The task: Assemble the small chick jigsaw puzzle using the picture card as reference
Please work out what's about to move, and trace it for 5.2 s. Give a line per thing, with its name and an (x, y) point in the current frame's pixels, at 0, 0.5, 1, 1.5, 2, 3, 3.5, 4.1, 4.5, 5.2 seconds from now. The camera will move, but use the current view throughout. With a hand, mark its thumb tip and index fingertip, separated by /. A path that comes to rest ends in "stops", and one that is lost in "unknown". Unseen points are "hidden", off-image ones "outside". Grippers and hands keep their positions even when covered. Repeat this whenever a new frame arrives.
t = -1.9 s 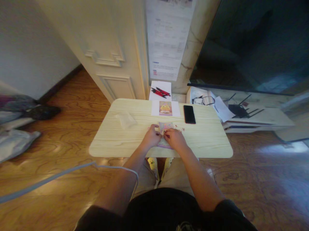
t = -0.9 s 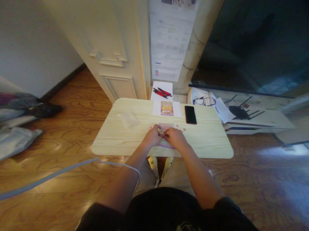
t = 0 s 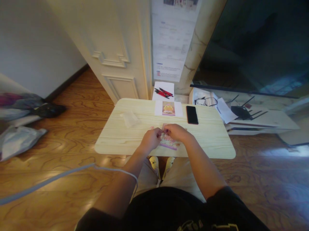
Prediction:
left hand: (158, 137)/(163, 134) (163, 137)/(165, 133) (164, 136)/(164, 132) (167, 136)/(165, 131) (160, 137)/(161, 134) (167, 146)/(172, 138) (166, 146)/(171, 140) (163, 146)/(169, 139) stops
right hand: (168, 133)/(165, 134) (167, 133)/(162, 134) (166, 133)/(163, 133) (170, 132)/(165, 130) (172, 133)/(169, 132) (175, 132)/(174, 130) (174, 134)/(172, 133) (174, 134)/(172, 133) (172, 133)/(171, 132) (168, 135)/(167, 136)

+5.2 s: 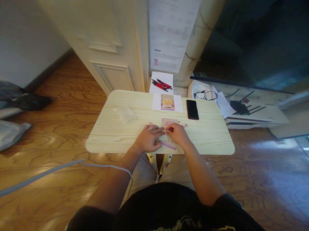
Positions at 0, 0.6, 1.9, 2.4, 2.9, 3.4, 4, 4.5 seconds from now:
left hand: (160, 142)/(166, 135) (160, 142)/(166, 136) (162, 142)/(167, 132) (157, 134)/(157, 130) (158, 135)/(158, 132) (161, 135)/(161, 132) (162, 134)/(163, 131) (161, 135)/(162, 135)
right hand: (167, 131)/(166, 132) (167, 131)/(166, 132) (172, 129)/(167, 127) (176, 131)/(171, 130) (176, 127)/(171, 126) (175, 130)/(171, 129) stops

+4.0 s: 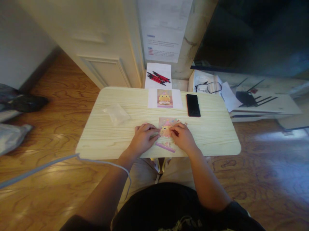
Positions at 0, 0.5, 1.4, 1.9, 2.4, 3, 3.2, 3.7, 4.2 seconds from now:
left hand: (159, 136)/(160, 132) (158, 137)/(159, 136) (161, 135)/(160, 130) (160, 138)/(162, 137) (157, 139)/(159, 138) (158, 136)/(161, 135) (158, 137)/(161, 135) (156, 137)/(159, 133) (155, 137)/(159, 137)
right hand: (173, 131)/(169, 131) (173, 132)/(169, 130) (173, 132)/(169, 131) (165, 131)/(161, 129) (163, 130)/(161, 131) (164, 130)/(160, 131) (164, 131)/(162, 131) (164, 131)/(162, 130) (169, 129)/(168, 128)

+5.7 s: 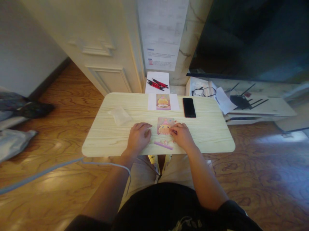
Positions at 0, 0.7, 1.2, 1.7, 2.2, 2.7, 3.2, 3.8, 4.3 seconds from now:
left hand: (149, 131)/(152, 127) (152, 133)/(150, 126) (151, 142)/(153, 136) (153, 147)/(159, 142) (154, 148)/(160, 142) (157, 149)/(163, 141) (159, 147)/(164, 141) (157, 152)/(162, 148) (161, 158)/(168, 151)
right hand: (171, 131)/(169, 131) (176, 134)/(172, 133) (176, 137)/(171, 135) (176, 137)/(171, 135) (176, 137)/(171, 135) (177, 137)/(169, 134) (179, 137)/(174, 134) (170, 141)/(162, 139) (171, 142)/(165, 141)

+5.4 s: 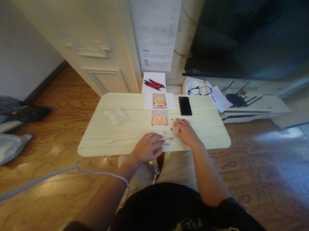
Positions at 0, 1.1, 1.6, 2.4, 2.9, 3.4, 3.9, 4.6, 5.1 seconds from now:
left hand: (161, 148)/(166, 143) (163, 145)/(164, 138) (164, 148)/(168, 136) (163, 147)/(164, 136) (164, 147)/(165, 136) (164, 148)/(166, 136) (164, 149)/(168, 135) (160, 147)/(165, 139) (161, 148)/(166, 139)
right hand: (181, 130)/(173, 123) (178, 133)/(172, 130) (178, 131)/(172, 126) (174, 125)/(171, 125) (170, 128)/(170, 128) (177, 129)/(172, 126) (179, 131)/(172, 130) (170, 139)/(167, 135) (169, 137)/(167, 137)

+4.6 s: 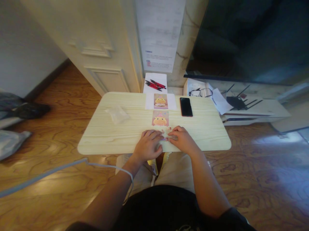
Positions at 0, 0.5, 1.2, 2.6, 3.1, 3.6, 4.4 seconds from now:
small pale pink puzzle piece: (167, 138) (167, 136) (158, 130) (155, 128) (155, 128) stops
left hand: (161, 146)/(165, 139) (161, 148)/(167, 139) (157, 135)/(158, 130) (151, 131)/(153, 128) (152, 132)/(153, 129) (152, 132)/(153, 128) (147, 137)/(151, 134)
right hand: (170, 139)/(168, 135) (169, 137)/(168, 137) (161, 131)/(160, 129) (159, 129)/(158, 128) (158, 130)/(156, 130) (158, 130)/(156, 129) (177, 133)/(173, 132)

